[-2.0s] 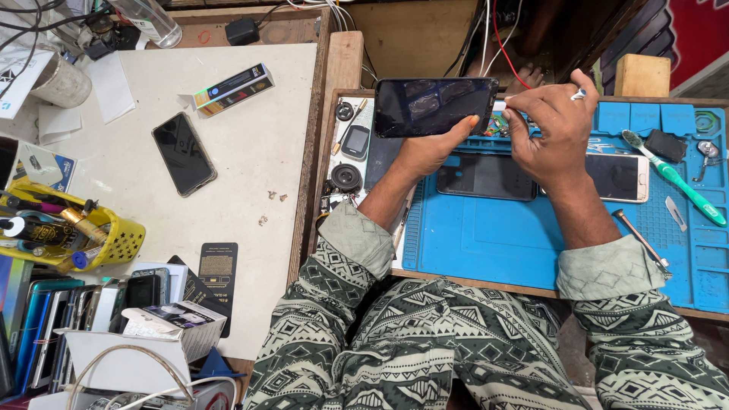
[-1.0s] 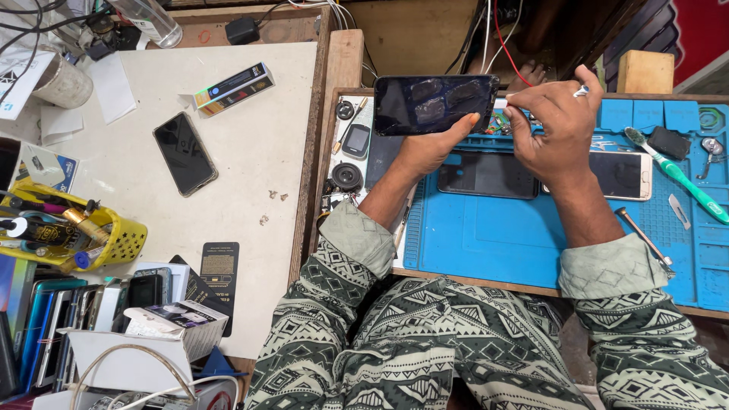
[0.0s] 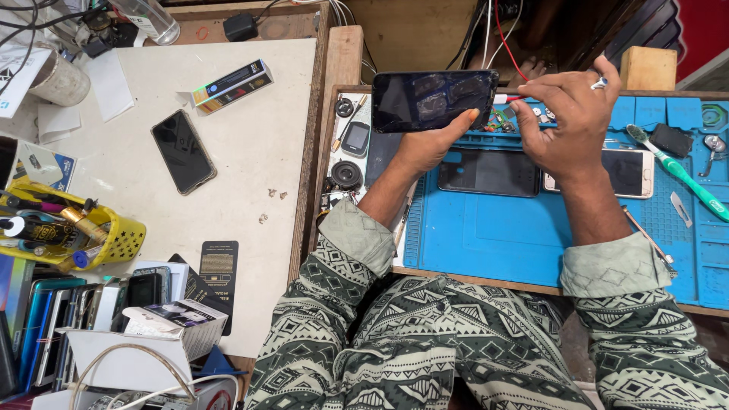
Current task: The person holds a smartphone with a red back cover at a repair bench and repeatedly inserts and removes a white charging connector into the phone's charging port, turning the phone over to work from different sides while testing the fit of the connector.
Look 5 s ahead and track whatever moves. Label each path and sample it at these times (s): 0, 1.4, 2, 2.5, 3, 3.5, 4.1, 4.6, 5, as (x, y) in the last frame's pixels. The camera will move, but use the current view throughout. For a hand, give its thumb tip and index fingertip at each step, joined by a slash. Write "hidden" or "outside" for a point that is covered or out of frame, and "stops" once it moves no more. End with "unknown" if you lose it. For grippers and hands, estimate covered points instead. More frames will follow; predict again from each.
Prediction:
right hand: (517, 104)/(524, 102) (506, 115)/(512, 100) stops

